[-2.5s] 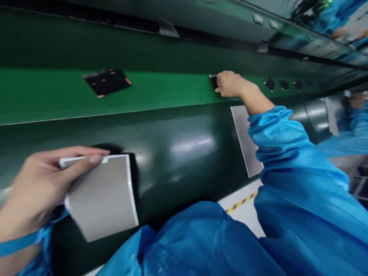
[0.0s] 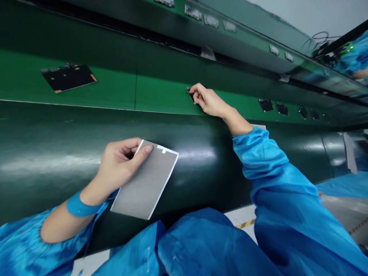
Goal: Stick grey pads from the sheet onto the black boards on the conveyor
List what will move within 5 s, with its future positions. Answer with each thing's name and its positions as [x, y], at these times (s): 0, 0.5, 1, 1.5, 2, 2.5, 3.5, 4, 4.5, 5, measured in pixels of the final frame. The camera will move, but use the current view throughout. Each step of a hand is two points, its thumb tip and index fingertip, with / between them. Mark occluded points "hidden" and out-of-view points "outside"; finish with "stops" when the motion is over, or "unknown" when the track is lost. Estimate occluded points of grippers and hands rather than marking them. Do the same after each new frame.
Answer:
grey pad sheet with white border: [146, 181] [146, 182] [145, 183] [142, 198] [135, 200] [135, 201] [133, 174] [133, 175] [131, 178] [135, 201]
small grey pad: hidden hidden hidden hidden hidden hidden hidden hidden [131, 130] [98, 65]
left hand: [154, 149]/[149, 159] [154, 150]/[149, 159] [154, 152]/[147, 163] [157, 159]/[147, 171] [155, 159]/[137, 170] [155, 158]/[137, 170] [135, 137]/[132, 148] [138, 137]/[134, 149] [138, 137]/[133, 150] [153, 158]/[141, 171]
right hand: [197, 101]/[190, 96] [201, 102]/[197, 98] [203, 100]/[205, 87] [113, 82]/[115, 84] [126, 98]/[122, 101] [139, 99]/[136, 102] [143, 133]/[146, 136] [146, 133]/[150, 135] [143, 133]/[138, 137] [103, 90]/[102, 73]

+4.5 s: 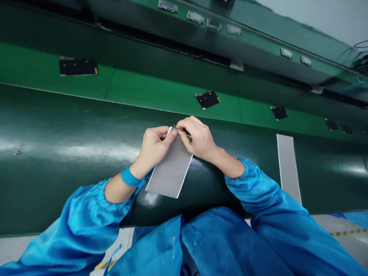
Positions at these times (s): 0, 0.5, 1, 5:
grey pad sheet with white border: [171, 166] [174, 186] [176, 194] [180, 193]
small grey pad: [175, 126] [157, 74] hidden hidden
left hand: [180, 132]/[172, 143] [190, 151]/[179, 162] [198, 166]/[193, 167] [195, 171]/[196, 157]
right hand: [182, 130]/[179, 132] [155, 93]/[158, 80] [91, 79]/[82, 65] [68, 84]/[60, 78]

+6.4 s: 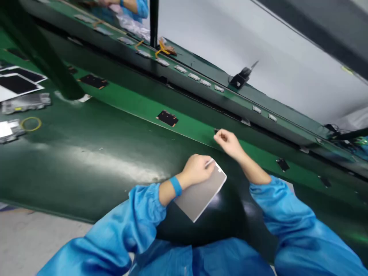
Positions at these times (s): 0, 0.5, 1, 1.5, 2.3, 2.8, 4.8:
grey pad sheet with white border: [201, 192] [210, 182] [214, 191] [210, 194] [209, 194] [211, 186] [193, 210]
small grey pad: hidden hidden hidden hidden [218, 161] [235, 148] hidden
left hand: [213, 164]/[207, 172] [217, 159]/[210, 163] [222, 170]/[211, 177] [218, 171]/[209, 177] [216, 171]/[210, 179] [221, 165]/[213, 170] [215, 187]/[210, 186]
right hand: [213, 136]/[217, 140] [221, 162]/[219, 162] [222, 166]/[223, 170] [221, 168]/[222, 172] [221, 168]/[219, 164] [231, 154]/[234, 151] [151, 110]/[153, 105]

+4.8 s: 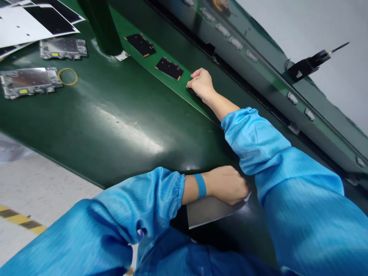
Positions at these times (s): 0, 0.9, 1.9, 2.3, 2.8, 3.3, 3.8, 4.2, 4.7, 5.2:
grey pad sheet with white border: [214, 210] [213, 210] [213, 210] [213, 210] [212, 209] [212, 209] [227, 195] [242, 188] [243, 189] [240, 186]
left hand: [244, 195]/[237, 192] [245, 195]/[238, 192] [245, 196]/[237, 192] [244, 194]/[237, 192] [244, 194]/[237, 191] [244, 192]/[237, 189] [247, 171]/[230, 174] [267, 179]/[249, 166] [261, 174]/[242, 172] [259, 174]/[241, 169]
right hand: [187, 86]/[192, 80] [200, 97]/[202, 82] [184, 91]/[187, 90] [189, 96]/[192, 93] [194, 100]/[199, 98] [202, 106]/[204, 105] [242, 131]/[246, 141] [258, 175]/[255, 172] [260, 174]/[252, 173] [262, 177]/[260, 177]

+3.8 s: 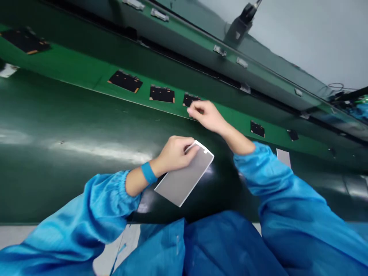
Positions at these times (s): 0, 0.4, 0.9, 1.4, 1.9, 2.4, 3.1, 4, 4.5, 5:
grey pad sheet with white border: [184, 176] [198, 164] [201, 163] [196, 163] [194, 164] [195, 164] [196, 187] [196, 190] stops
small grey pad: hidden hidden hidden hidden [216, 139] [221, 129] [175, 86] [185, 90] [191, 93] hidden
left hand: [197, 146]/[184, 155] [214, 146]/[203, 140] [211, 144]/[199, 148] [210, 145]/[197, 146] [209, 146]/[196, 146] [211, 147]/[200, 149] [218, 168]/[207, 173] stops
right hand: [184, 110]/[193, 118] [212, 145]/[210, 143] [212, 143]/[209, 145] [215, 146]/[216, 146] [216, 142]/[216, 142] [218, 139]/[220, 132] [173, 101]/[174, 89] [179, 101]/[183, 93] [186, 104]/[189, 95] [199, 110]/[207, 96]

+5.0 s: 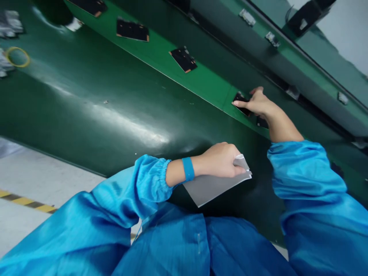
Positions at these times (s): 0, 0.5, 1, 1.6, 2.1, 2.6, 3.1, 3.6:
grey pad sheet with white border: [214, 185] [210, 187] [210, 188] [212, 187] [212, 187] [213, 179] [215, 147] [218, 150]
left hand: [244, 171]/[233, 172] [241, 175]/[233, 176] [243, 174]/[232, 173] [244, 173]/[230, 169] [244, 172]/[231, 171] [242, 166]/[238, 169] [235, 128]/[226, 128] [233, 132]/[219, 134]
right hand: [232, 104]/[246, 91] [209, 68]/[217, 67] [188, 65]/[191, 63] [198, 70]/[200, 68] [207, 75]/[206, 73] [210, 80]/[219, 79] [246, 121]/[239, 125] [242, 130]/[238, 136]

